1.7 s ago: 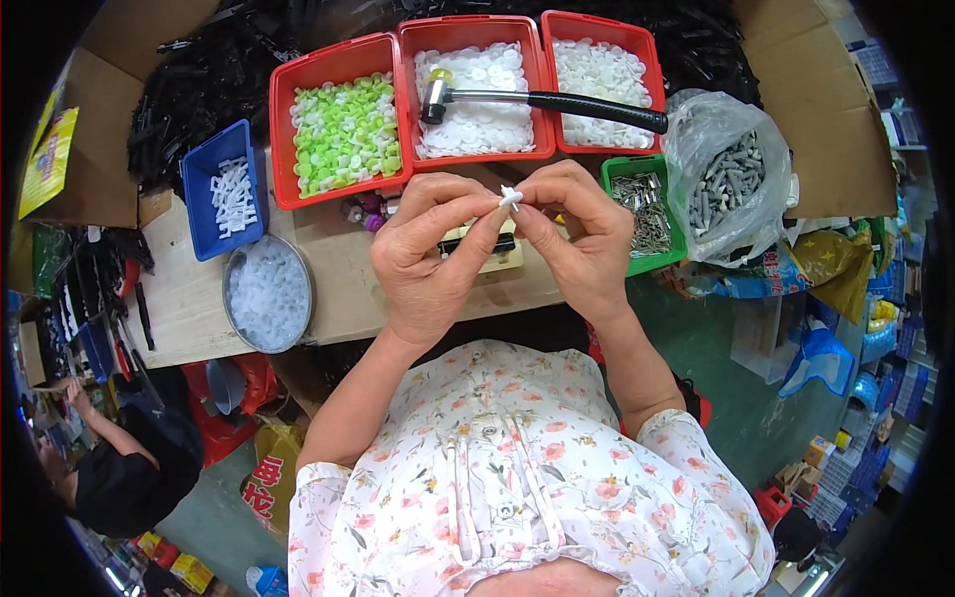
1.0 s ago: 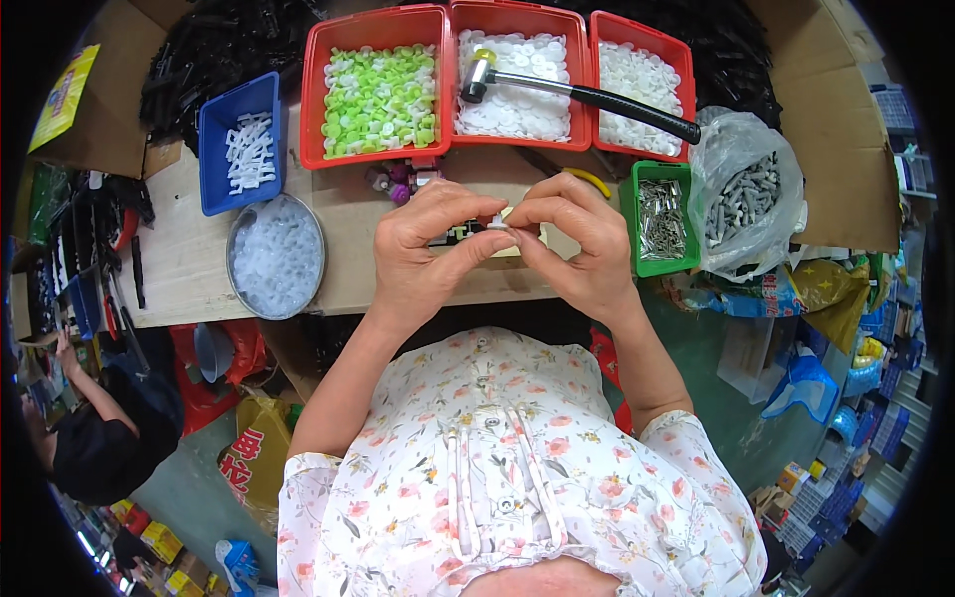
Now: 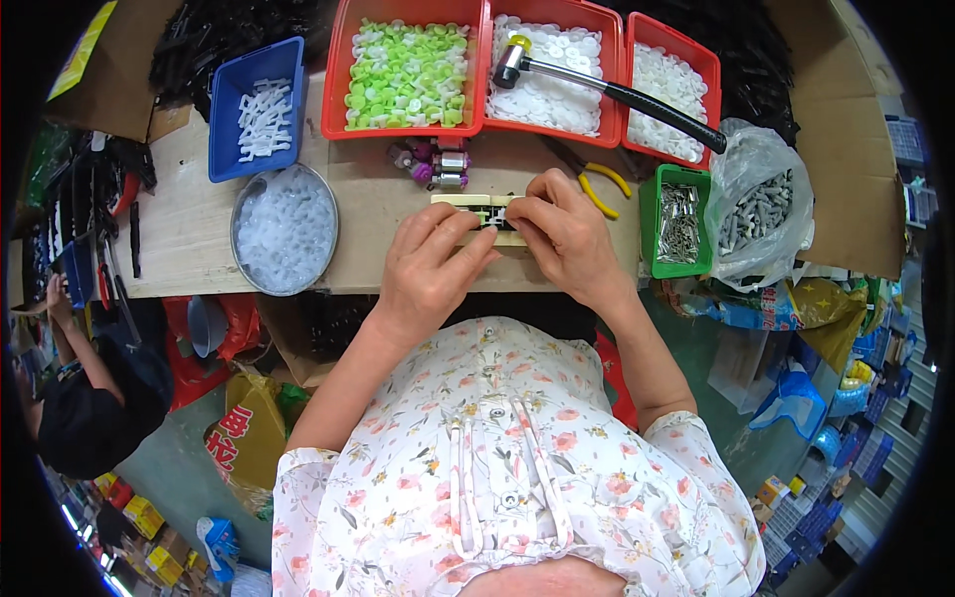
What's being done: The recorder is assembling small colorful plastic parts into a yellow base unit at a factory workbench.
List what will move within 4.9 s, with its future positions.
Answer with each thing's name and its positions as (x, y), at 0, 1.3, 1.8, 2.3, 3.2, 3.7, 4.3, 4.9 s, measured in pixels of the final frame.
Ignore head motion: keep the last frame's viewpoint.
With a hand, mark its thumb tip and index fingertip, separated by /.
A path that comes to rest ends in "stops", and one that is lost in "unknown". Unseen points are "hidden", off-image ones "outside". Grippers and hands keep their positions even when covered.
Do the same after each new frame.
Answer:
grey plastic plunger piece: hidden hidden hidden hidden (783, 199) (767, 185) (719, 187) (509, 218)
white slotted plastic link: hidden hidden hidden hidden (279, 96) (238, 155) (327, 178) (456, 220)
left hand: (485, 257)/(490, 230) (482, 251)/(488, 228) (478, 247)/(486, 224) (394, 170)/(391, 143) (275, 103)/(271, 98) (237, 174)/(237, 151) (280, 215)/(284, 201) (428, 225)/(428, 202)
right hand: (520, 223)/(515, 209) (514, 245)/(512, 223) (661, 216)/(667, 194) (751, 227)/(759, 233) (776, 201)/(778, 197) (761, 188)/(761, 184) (732, 187)/(734, 180) (542, 226)/(538, 202)

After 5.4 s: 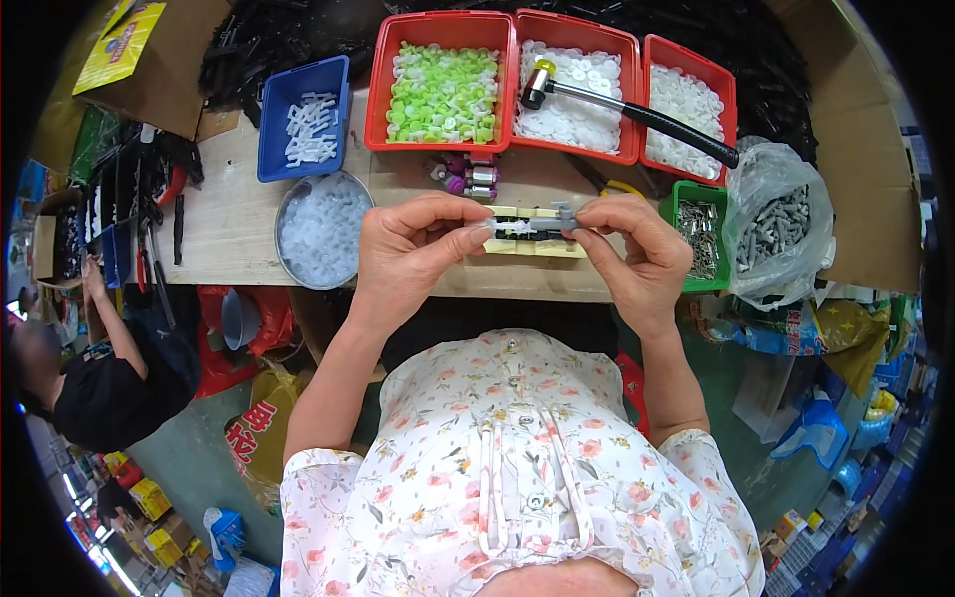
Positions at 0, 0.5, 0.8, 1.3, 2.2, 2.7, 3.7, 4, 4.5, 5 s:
grey plastic plunger piece: (552, 224) (543, 234) (556, 226) (556, 231) (563, 240) (565, 237) stops
white slotted plastic link: (507, 225) (520, 234) (522, 229) (521, 232) (540, 235) (540, 233) (530, 230) hidden hidden hidden
left hand: (483, 233)/(486, 213) (497, 232)/(502, 218) (512, 242)/(514, 207) (513, 239)/(519, 222) (524, 239)/(530, 223) (525, 241)/(527, 222) (521, 261)/(527, 236) (525, 249)/(538, 224) (528, 248)/(535, 223) (519, 243)/(521, 218)
right hand: (579, 238)/(582, 218) (571, 246)/(573, 231) (578, 242)/(581, 224) (584, 243)/(584, 233) (569, 268)/(574, 234) (582, 264)/(584, 231) (578, 256)/(579, 222) (582, 248)/(581, 225) (611, 77)/(609, 59) outside

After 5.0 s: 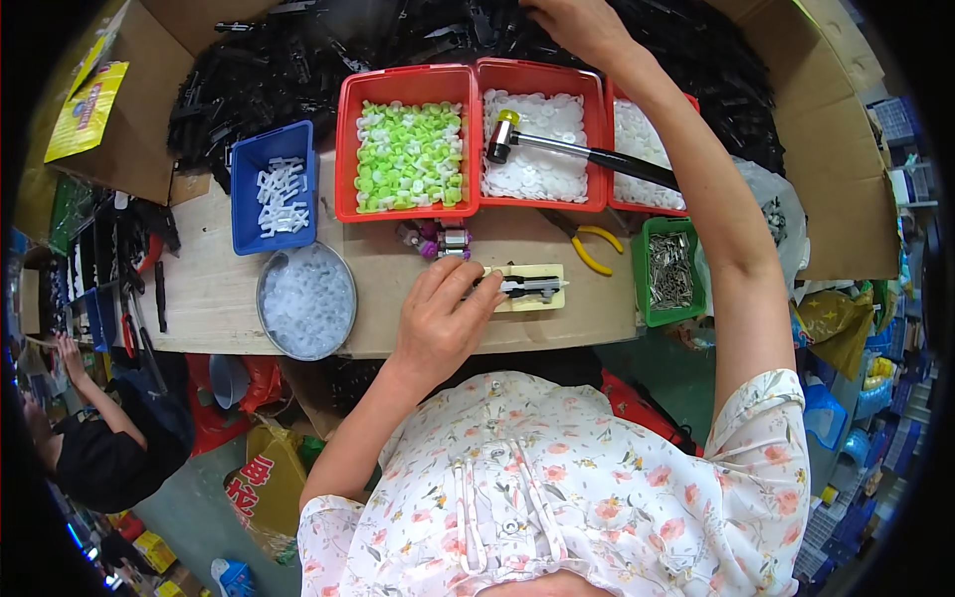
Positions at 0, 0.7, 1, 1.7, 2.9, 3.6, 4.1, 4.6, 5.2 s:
mallet with black grip and yellow-tipped head: (594, 155) (594, 155) (594, 155) (594, 155) (615, 313) (640, 326) (617, 319) (577, 319) (608, 316)
black plastic housing cover: hidden (500, 262) (494, 295) (491, 302) (511, 310) stops
left hand: (496, 299)/(496, 276) (448, 241)/(461, 227) (454, 263)/(454, 239) (461, 287)/(453, 260) (492, 302)/(505, 283) (490, 302)/(505, 282) (509, 326)/(517, 296) stops
right hand: (534, 8)/outside (550, 232)/(558, 179) (539, 290)/(538, 254) (529, 298)/(528, 269) (613, 315)/(607, 287) (620, 328)/(607, 291) (613, 320)/(607, 282) (567, 316)/(549, 275) (594, 304)/(579, 267)

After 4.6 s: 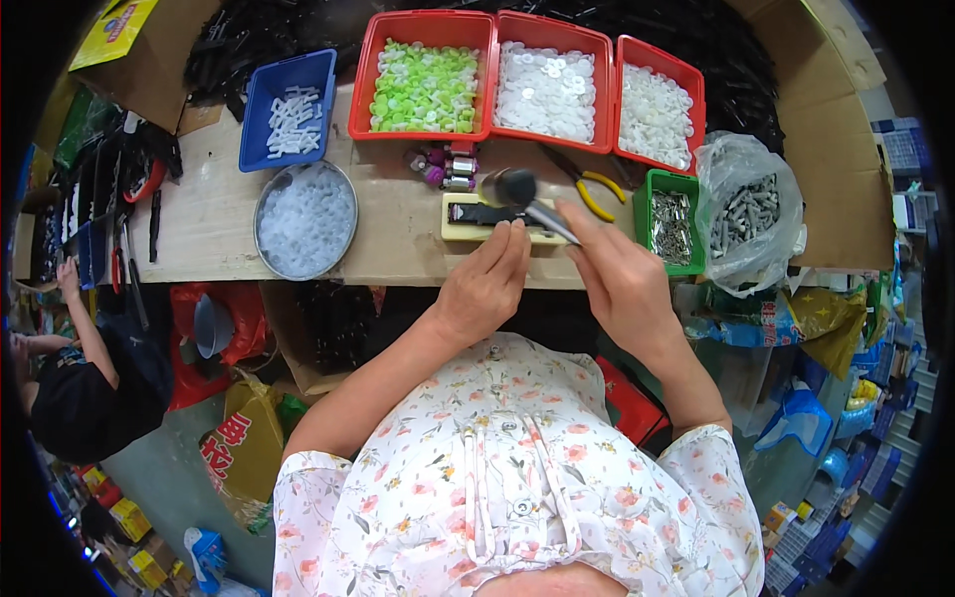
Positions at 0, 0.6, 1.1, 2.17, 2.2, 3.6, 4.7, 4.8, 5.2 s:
mallet with black grip and yellow-tipped head: (582, 246) (614, 244) (610, 267) (599, 104) stops
yellow-handled pliers: (582, 179) (582, 179) (582, 179) (582, 179) (582, 179) (603, 235) (542, 307) (534, 288) (578, 197)
black plastic housing cover: (497, 215) (497, 215) (497, 215) (535, 217) (535, 216) (492, 222) (439, 347) (423, 332) hidden
black housing half with motor and gears: hidden hidden hidden hidden hidden (491, 230) (443, 353) (428, 336) hidden
left hand: (513, 273)/(522, 233) (515, 271)/(521, 236) (495, 247)/(508, 226) (521, 230)/(528, 205) (521, 228)/(529, 201) (523, 233)/(527, 204) (468, 336)/(484, 349) (441, 342)/(446, 344) (365, 283)/(369, 261)
right hand: (569, 255)/(554, 209) (597, 246)/(584, 203) (607, 274)/(595, 236) (591, 113)/(587, 94) (594, 134)/(593, 115) (606, 266)/(593, 254) (562, 315)/(570, 308) (559, 293)/(563, 286) (594, 227)/(585, 203)

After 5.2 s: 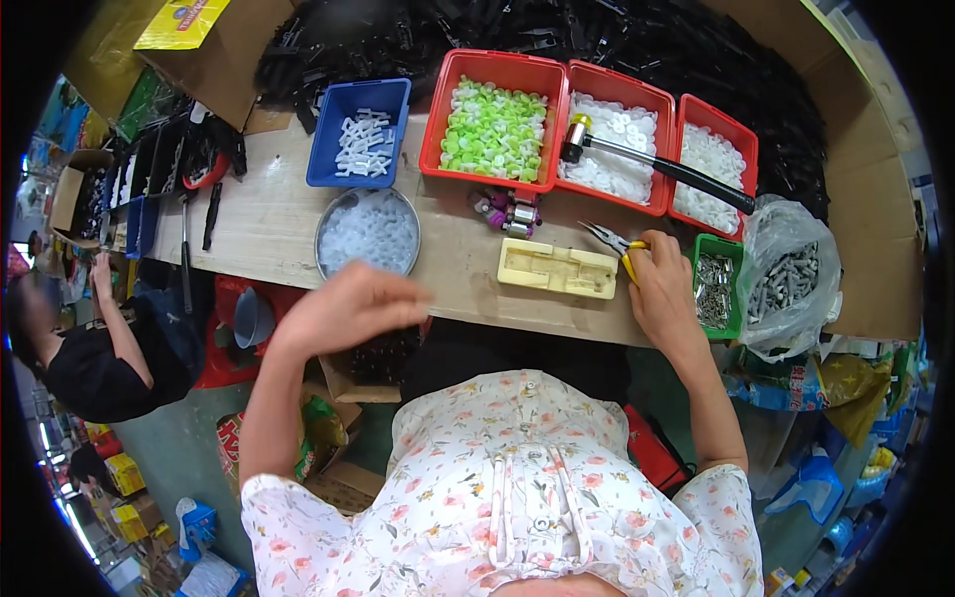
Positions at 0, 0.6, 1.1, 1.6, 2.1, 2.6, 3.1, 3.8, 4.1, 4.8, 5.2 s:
black plastic housing half: hidden hidden (522, 94) (558, 265) stops
small silver motor with purple cap: hidden hidden hidden hidden (527, 218) (527, 215) (553, 222) (545, 219) (531, 252) (517, 256) (523, 258)
left hand: (418, 310)/(423, 290) (434, 18)/(455, 5) (482, 88)/(490, 70) (501, 230)/(504, 203) (513, 230)/(521, 205) (512, 229)/(528, 197) (536, 229)/(545, 196) (526, 224)/(530, 211) (486, 241)/(485, 224) (515, 281)/(519, 259) (510, 284)/(516, 252)
right hand: (640, 281)/(635, 257) (627, 285)/(629, 242) (614, 240)/(624, 192) (589, 285)/(584, 268) (584, 296)/(576, 271) (529, 225)/(542, 213) (561, 225)/(569, 204) (558, 237)/(565, 206) (553, 263)/(549, 239) (535, 274)/(531, 249) (537, 273)/(534, 250)

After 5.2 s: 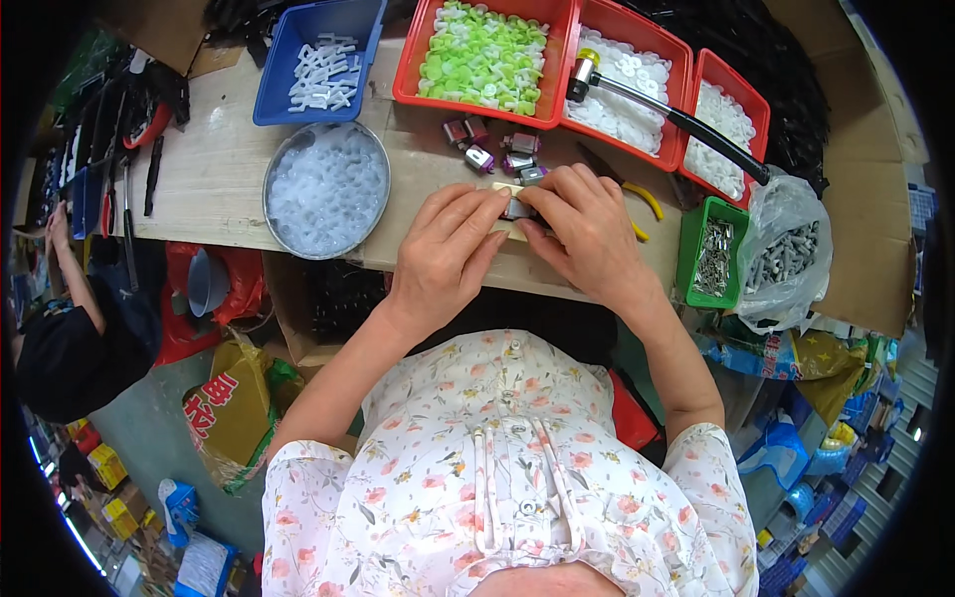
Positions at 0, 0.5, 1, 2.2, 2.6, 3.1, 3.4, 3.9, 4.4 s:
thin metal pin: hidden hidden hidden hidden hidden (704, 228) (712, 235) (728, 234) (708, 227)
left hand: (497, 236)/(508, 200) (496, 248)/(508, 210) (493, 254)/(508, 215) (483, 207)/(499, 172) (503, 92)/(509, 79) (513, 93)/(520, 79) (508, 92)/(518, 80) (500, 93)/(521, 83) (518, 85)/(519, 71)
right hand: (529, 224)/(527, 198) (526, 224)/(526, 202) (531, 225)/(523, 197) (719, 239)/(723, 231) (708, 230)/(713, 226) (710, 236)/(717, 235) (714, 240)/(720, 240) (727, 245)/(733, 247) (706, 242)/(714, 245)

